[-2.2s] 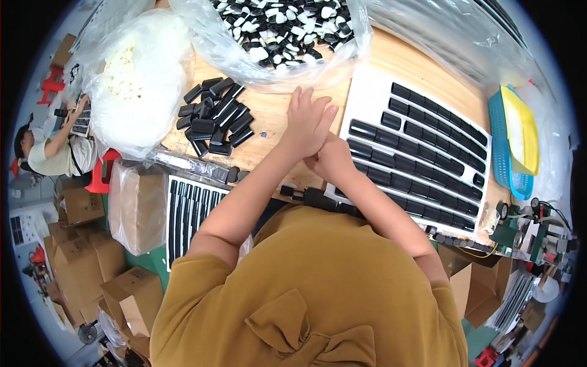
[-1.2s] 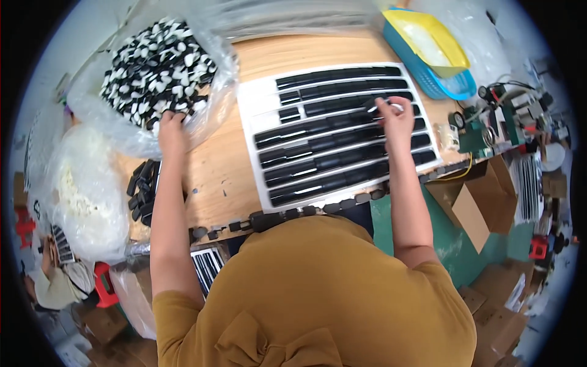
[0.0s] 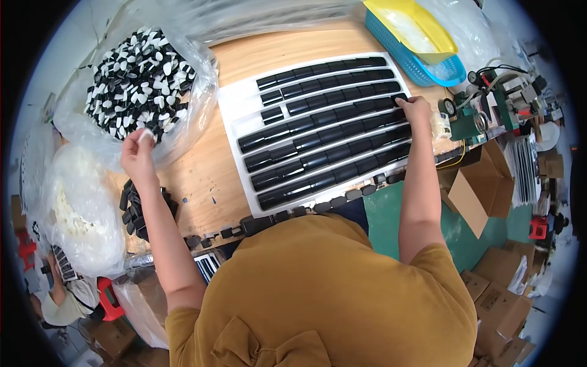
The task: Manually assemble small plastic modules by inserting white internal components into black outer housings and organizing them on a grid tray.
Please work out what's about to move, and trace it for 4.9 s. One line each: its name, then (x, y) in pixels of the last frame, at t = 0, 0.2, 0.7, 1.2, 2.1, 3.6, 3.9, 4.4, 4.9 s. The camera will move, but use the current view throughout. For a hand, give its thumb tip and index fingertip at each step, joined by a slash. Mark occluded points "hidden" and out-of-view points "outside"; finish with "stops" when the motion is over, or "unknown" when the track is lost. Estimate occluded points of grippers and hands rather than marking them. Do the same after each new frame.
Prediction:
black plastic housing: (400, 98) (398, 97) (223, 155) (206, 178) hidden (215, 169) (213, 211) (216, 195) (300, 120)
white brush insert with black base: (146, 136) (194, 165) (211, 176) (209, 176) hidden hidden hidden hidden hidden
left hand: (148, 136)/(147, 133) (190, 164)/(190, 161) (218, 180)/(210, 172) (217, 179)/(200, 165) (186, 139)/(191, 134) (203, 178)/(211, 165) (178, 159)/(236, 157) (199, 146)/(222, 150) (156, 132)/(153, 131)
right hand: (397, 100)/(410, 102) (394, 97)/(410, 95) (235, 157)/(227, 143) (216, 177)/(202, 171) (214, 178)/(208, 175) (229, 163)/(223, 155) (228, 209)/(222, 205) (234, 195)/(225, 186) (311, 124)/(318, 112)

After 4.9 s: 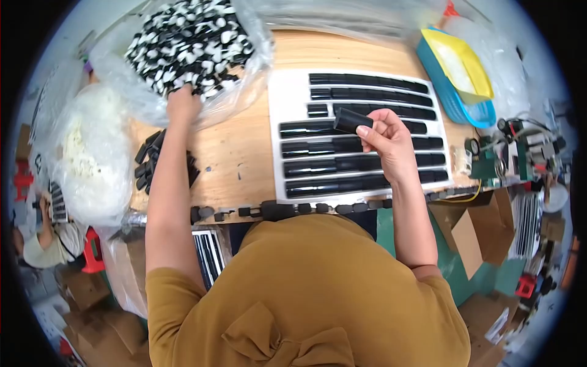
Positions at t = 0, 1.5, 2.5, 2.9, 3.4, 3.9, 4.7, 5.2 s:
black plastic housing: (353, 120) (411, 125) stops
black plastic housing: (317, 110) (317, 110) (315, 109) (305, 106) (292, 133) (295, 153) (272, 200) (303, 104)
white brush insert with black base: hidden (252, 125) (264, 132) (271, 131) (278, 137) hidden hidden hidden
left hand: (196, 95)/(192, 93) (247, 131)/(244, 122) (261, 140)/(258, 131) (266, 138)/(264, 130) (278, 146)/(277, 132) (282, 166)/(283, 147) (239, 135)/(306, 169) (198, 97)/(196, 91)
right hand: (361, 127)/(368, 118) (394, 107)/(399, 107) (317, 105)/(336, 103) (304, 109)/(317, 98) (300, 132)/(299, 124) (300, 161)/(298, 153) (281, 206)/(277, 198) (307, 109)/(312, 101)

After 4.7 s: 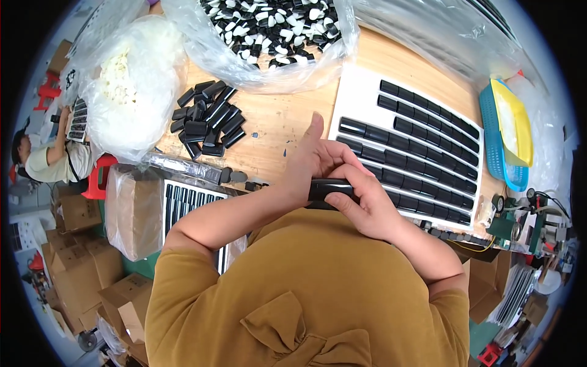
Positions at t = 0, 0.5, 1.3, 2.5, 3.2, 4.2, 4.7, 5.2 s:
black plastic housing: (331, 190) (373, 107) (356, 110) stops
black plastic housing: (403, 125) (403, 125) (403, 125) (385, 138) (368, 149) (385, 122) (386, 115) (381, 117)
white brush insert with black base: hidden hidden (307, 104) (350, 128) (346, 146) hidden hidden hidden
left hand: (312, 115)/(365, 171) (266, 62)/(266, 55) (300, 107)/(301, 98) (340, 138)/(340, 124) (346, 153)/(348, 142) (282, 60)/(281, 53) (283, 61)/(281, 48) (307, 100)/(308, 97)
right hand: (330, 197)/(328, 189) (371, 113)/(378, 107) (414, 116)/(417, 116) (380, 147)/(381, 135) (366, 157)/(364, 146) (384, 129)/(385, 121) (389, 120)/(396, 115) (415, 118)/(416, 118)

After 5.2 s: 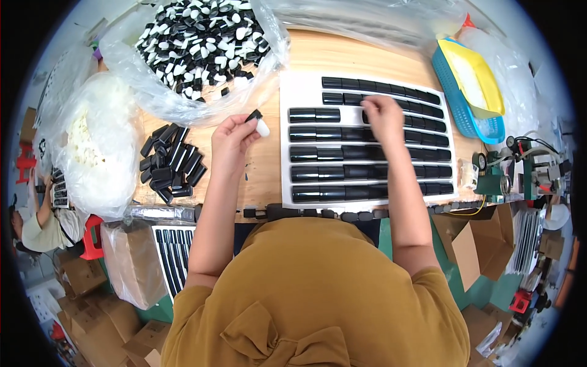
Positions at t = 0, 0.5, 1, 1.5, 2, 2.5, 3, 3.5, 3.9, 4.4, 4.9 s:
black plastic housing: (370, 117) (374, 118) (372, 117) (372, 117) (375, 118) (336, 131) (337, 157) (324, 166) (322, 147) (317, 162) (308, 154)
white brush insert with black base: (258, 123) (284, 134) (290, 133) (292, 134) (299, 135) (307, 136) (307, 137) (306, 148) (308, 148) (311, 161) (303, 151)
left hand: (252, 120)/(253, 118) (279, 139)/(279, 125) (282, 139)/(283, 127) (285, 139)/(285, 128) (289, 141)/(289, 129) (298, 147)/(299, 131) (295, 147)/(297, 133) (296, 157)/(300, 144) (302, 159)/(304, 142) (312, 172)/(316, 155) (301, 155)/(307, 144)
right hand: (367, 105)/(369, 104) (379, 123)/(380, 111) (381, 123)/(382, 112) (378, 122)/(381, 111) (377, 124)/(380, 112) (343, 135)/(339, 126) (338, 130)/(336, 141) (328, 136)/(326, 146) (330, 131)/(327, 135) (327, 150)/(328, 147) (324, 138)/(320, 139)

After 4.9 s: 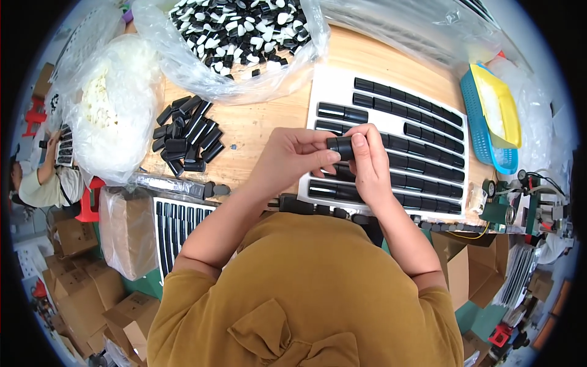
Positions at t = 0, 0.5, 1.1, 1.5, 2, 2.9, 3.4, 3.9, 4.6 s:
black plastic housing: (346, 148) (310, 179) (320, 151) (396, 112) (380, 120) stops
black plastic housing: (412, 130) (412, 130) (412, 130) hidden hidden (412, 130) (395, 118) (356, 142) (330, 174)
white brush insert with black base: hidden hidden hidden (256, 73) (278, 97) (311, 125) (328, 130) (334, 142) hidden
left hand: (329, 149)/(335, 140) (306, 110)/(357, 156) (299, 91)/(304, 98) (261, 78)/(255, 68) (263, 97)/(269, 87) (302, 130)/(304, 119) (319, 137)/(320, 123) (334, 154)/(335, 133) (309, 114)/(350, 137)
right hand: (355, 136)/(349, 136) (320, 182)/(315, 180) (327, 158)/(327, 151) (395, 115)/(402, 114) (382, 119)/(393, 123) (408, 128)/(423, 132) (395, 124)/(403, 114) (359, 148)/(362, 135) (340, 176)/(333, 170)

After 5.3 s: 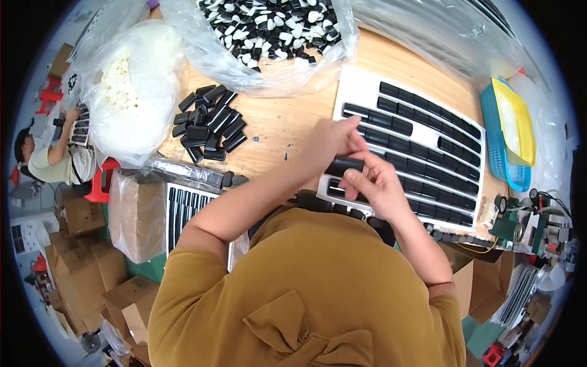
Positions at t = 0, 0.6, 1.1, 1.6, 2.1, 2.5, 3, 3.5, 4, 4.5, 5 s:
black plastic housing: (345, 167) (428, 135) (420, 133) stops
black plastic housing: (445, 144) hidden hidden (446, 144) (441, 133) (398, 143) (384, 151) (376, 162) (344, 175) (415, 136) (439, 140)
white brush insert with black base: hidden (256, 64) (299, 70) (334, 114) (355, 129) (365, 140) (360, 146) hidden hidden hidden hidden
left hand: (351, 115)/(362, 136) (258, 70)/(252, 66) (295, 77)/(290, 68) (331, 119)/(332, 108) (349, 136)/(353, 123) (357, 145)/(360, 130) (361, 155)/(366, 139) (358, 159)/(363, 154) (329, 112)/(376, 159) (275, 61)/(275, 52) (275, 67)/(266, 57)
right hand: (349, 171)/(345, 163) (429, 135)/(439, 136) (436, 136)/(438, 138) (442, 141)/(454, 149) (435, 135)/(444, 129) (399, 145)/(399, 134) (387, 156)/(388, 143) (383, 162)/(378, 155) (348, 178)/(340, 173) (416, 144)/(417, 133) (442, 142)/(450, 144)

